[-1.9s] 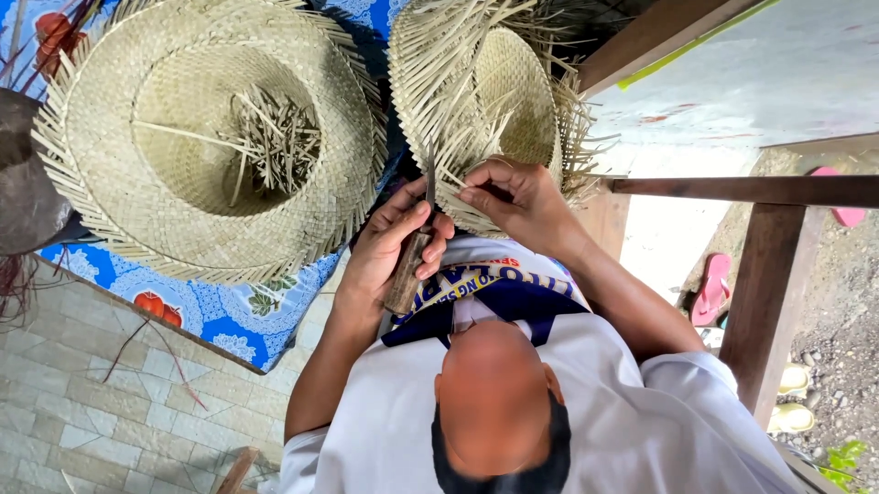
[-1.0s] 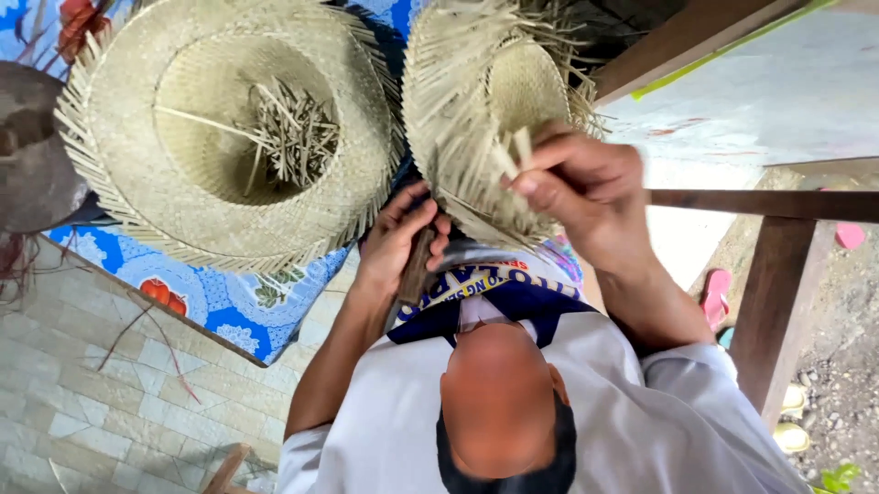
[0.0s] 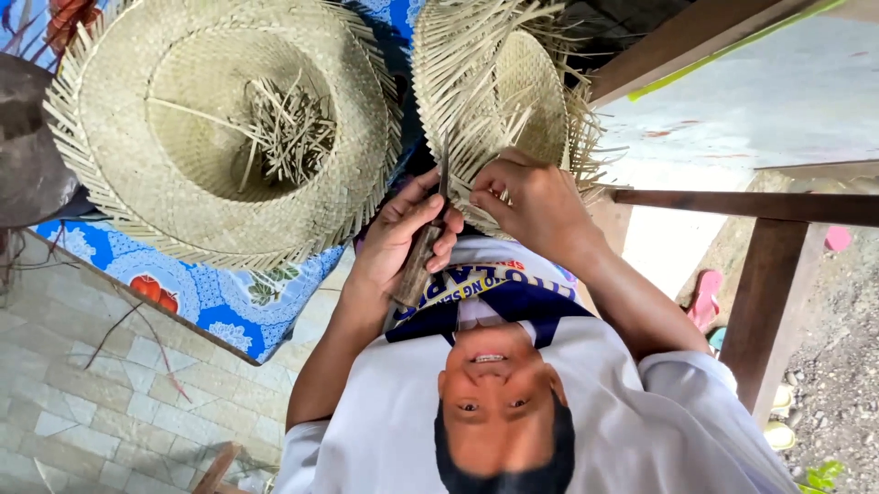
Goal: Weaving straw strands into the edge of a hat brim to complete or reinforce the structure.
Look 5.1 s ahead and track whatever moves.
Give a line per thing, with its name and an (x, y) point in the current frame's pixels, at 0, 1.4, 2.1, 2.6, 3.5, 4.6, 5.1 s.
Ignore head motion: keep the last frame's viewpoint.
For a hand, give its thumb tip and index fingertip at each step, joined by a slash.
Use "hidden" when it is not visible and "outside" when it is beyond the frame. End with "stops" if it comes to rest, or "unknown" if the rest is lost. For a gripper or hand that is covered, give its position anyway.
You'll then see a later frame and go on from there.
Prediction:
woven straw hat with long untrimmed strands: (500, 110) (504, 114) (493, 91) (506, 103) stops
left hand: (438, 201)/(453, 170) (442, 206)/(443, 188) (432, 192)/(437, 171) (444, 195)/(454, 169) (434, 196)/(436, 175) (443, 206)/(455, 182) (444, 207)/(448, 186)
right hand: (472, 197)/(478, 192) (467, 199)/(462, 204) (393, 129)/(391, 117) (477, 187)/(480, 186) (512, 175)/(509, 175) (486, 199)/(479, 190) (472, 199)/(466, 195)

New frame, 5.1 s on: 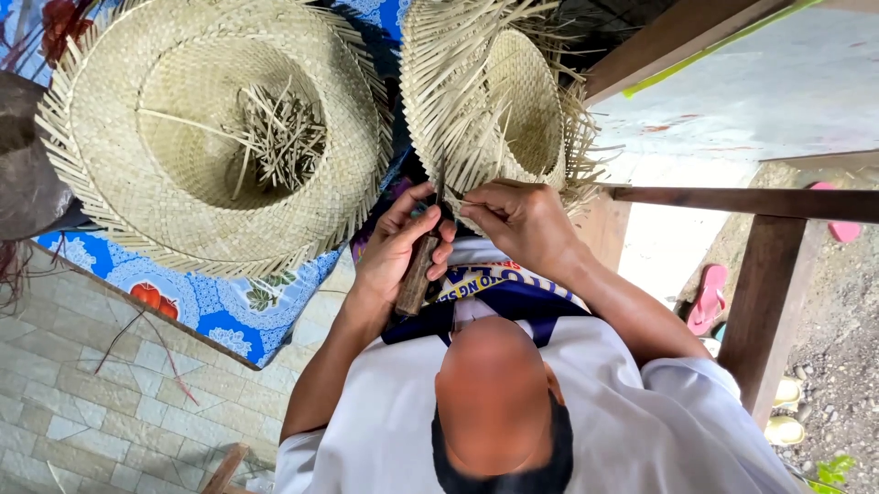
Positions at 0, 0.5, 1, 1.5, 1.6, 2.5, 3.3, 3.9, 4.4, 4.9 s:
left hand: (436, 211)/(441, 191) (435, 217)/(436, 192) (430, 201)/(435, 178) (441, 190)/(457, 163) (441, 194)/(455, 165) (438, 213)/(449, 189) (432, 205)/(435, 189) (436, 217)/(448, 190) (433, 217)/(441, 192) (443, 216)/(448, 193)
right hand: (464, 204)/(457, 200) (540, 149)/(539, 153) (240, 126)/(160, 4) (479, 194)/(482, 186) (475, 184)/(483, 177) (466, 198)/(468, 198) (457, 221)/(453, 224) (482, 205)/(479, 195) (473, 203)/(474, 196) (457, 200)/(448, 205)

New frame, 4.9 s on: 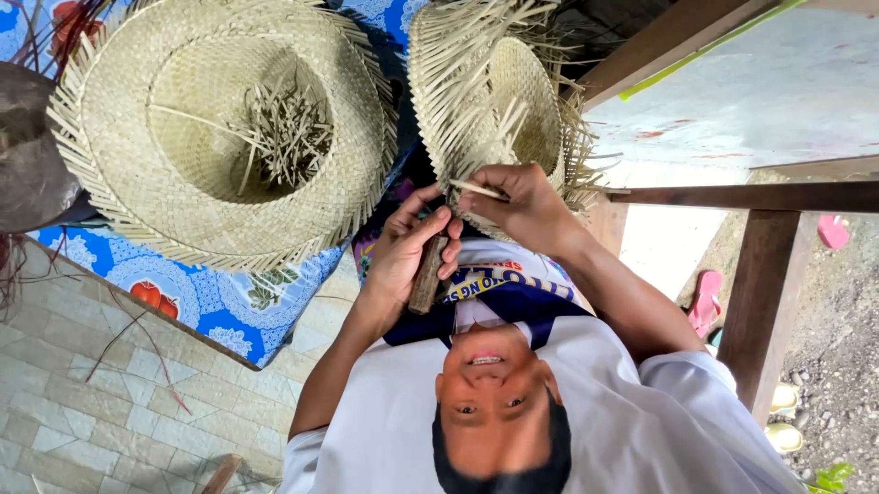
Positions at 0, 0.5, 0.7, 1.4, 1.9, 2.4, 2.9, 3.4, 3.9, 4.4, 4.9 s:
wooden-handled knife: (434, 255) (420, 251) (421, 235) (438, 236) (437, 240) (434, 242) (435, 247) (430, 238) (433, 238) (436, 255) (427, 247)
left hand: (449, 211)/(453, 189) (438, 200)/(433, 202) (432, 192)/(437, 174) (449, 200)/(460, 167) (448, 205)/(459, 180) (446, 206)/(458, 181) (450, 206)/(455, 184) (440, 204)/(451, 176) (446, 208)/(457, 179) (452, 212)/(456, 187) (439, 200)/(445, 213)
right hand: (462, 194)/(454, 199) (303, 96)/(291, 91) (259, 147)/(193, 38) (480, 188)/(484, 182) (482, 196)/(483, 192) (477, 197)/(479, 193) (471, 196)/(470, 193) (491, 205)/(487, 192) (479, 196)/(478, 192) (473, 198)/(467, 202) (213, 104)/(228, 107)

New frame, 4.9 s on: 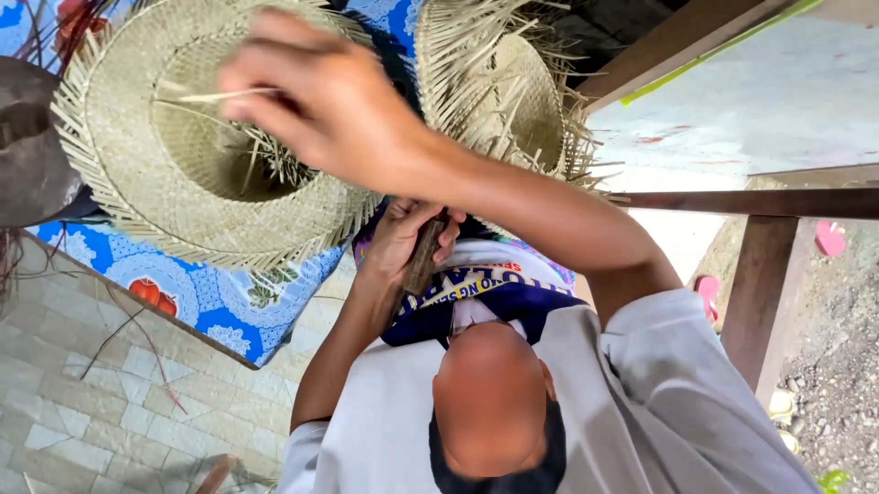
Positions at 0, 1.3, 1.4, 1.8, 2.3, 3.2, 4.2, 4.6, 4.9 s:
wooden-handled knife: (429, 247) (452, 244) (451, 245) (450, 252) (453, 252) (435, 211) (420, 216) stops
woven straw hat with long untrimmed strands: (497, 107) (511, 115) (511, 116) (511, 122) (514, 123) (517, 97) (507, 91) stops
left hand: (441, 201)/(447, 214) (464, 209)/(474, 177) (462, 210)/(474, 180) (461, 217)/(470, 184) (461, 216)/(473, 182) (451, 175)/(464, 143) (441, 183)/(455, 161) (437, 181)/(453, 163) (433, 182)/(440, 161)
right hand: (223, 100)/(237, 104) (486, 177)/(487, 166) (486, 181)/(483, 167) (487, 183)/(485, 184) (735, 97)/(702, 148) (472, 168)/(479, 161) (464, 174)/(467, 168) (462, 175)/(463, 167) (468, 177)/(465, 178)

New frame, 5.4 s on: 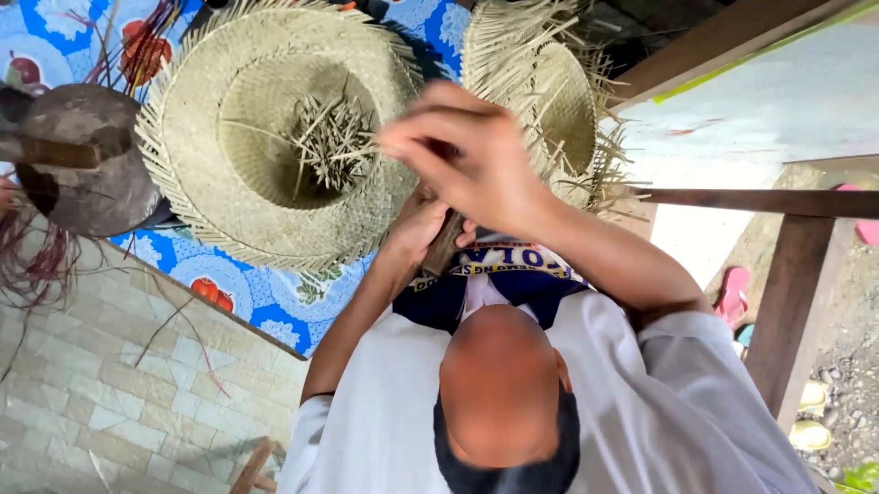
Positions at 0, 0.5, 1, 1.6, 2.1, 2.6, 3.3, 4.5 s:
wooden-handled knife: (445, 244) (459, 211) (462, 204) (458, 207) (454, 213) (439, 221) (452, 209) (457, 210)
woven straw hat with long untrimmed strands: (536, 107) (543, 110) (558, 94) (557, 96) (551, 100) (527, 94) (530, 108) (543, 102)
left hand: (469, 196)/(472, 179) (478, 175)/(494, 157) (477, 172)/(493, 150) (472, 179)/(485, 168) (471, 181)/(479, 162) (456, 178)/(465, 165) (471, 173)/(489, 158) (469, 176)/(471, 167)
right hand: (394, 145)/(381, 139) (521, 185)/(522, 178) (509, 174)/(509, 166) (509, 175)/(507, 169) (505, 180)/(505, 179) (500, 169)/(503, 174) (503, 187)/(515, 178) (493, 175)/(490, 174)

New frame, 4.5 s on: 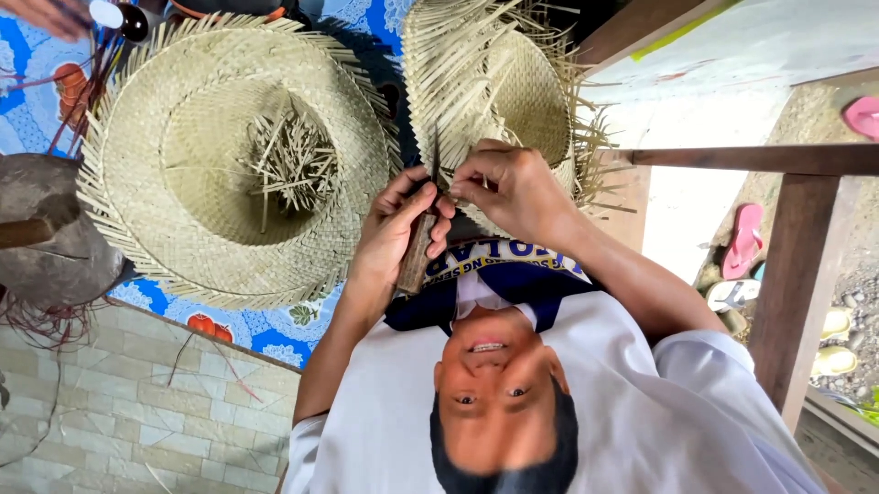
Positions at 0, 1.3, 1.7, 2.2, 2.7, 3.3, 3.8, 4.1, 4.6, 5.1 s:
wooden-handled knife: (424, 226) (424, 229) (425, 229) (423, 230) (417, 228) (408, 272) (426, 235) stops
woven straw hat with long untrimmed strands: (494, 104) (482, 109) (492, 103) (494, 103) (492, 101) (482, 120) (484, 110) (496, 109) stops
left hand: (432, 188)/(433, 177) (433, 189)/(449, 169) (432, 191)/(446, 160) (431, 194)/(443, 162) (428, 194)/(433, 164) (431, 200)/(435, 213) (433, 201)/(445, 167) (435, 202)/(447, 167) (435, 203)/(448, 179) (435, 201)/(441, 181)
right hand: (455, 187)/(451, 188) (467, 184)/(472, 180) (456, 188)/(461, 177) (457, 186)/(460, 173) (459, 187)/(461, 184) (283, 212)/(278, 215) (477, 200)/(480, 191) (474, 191)/(473, 190) stops

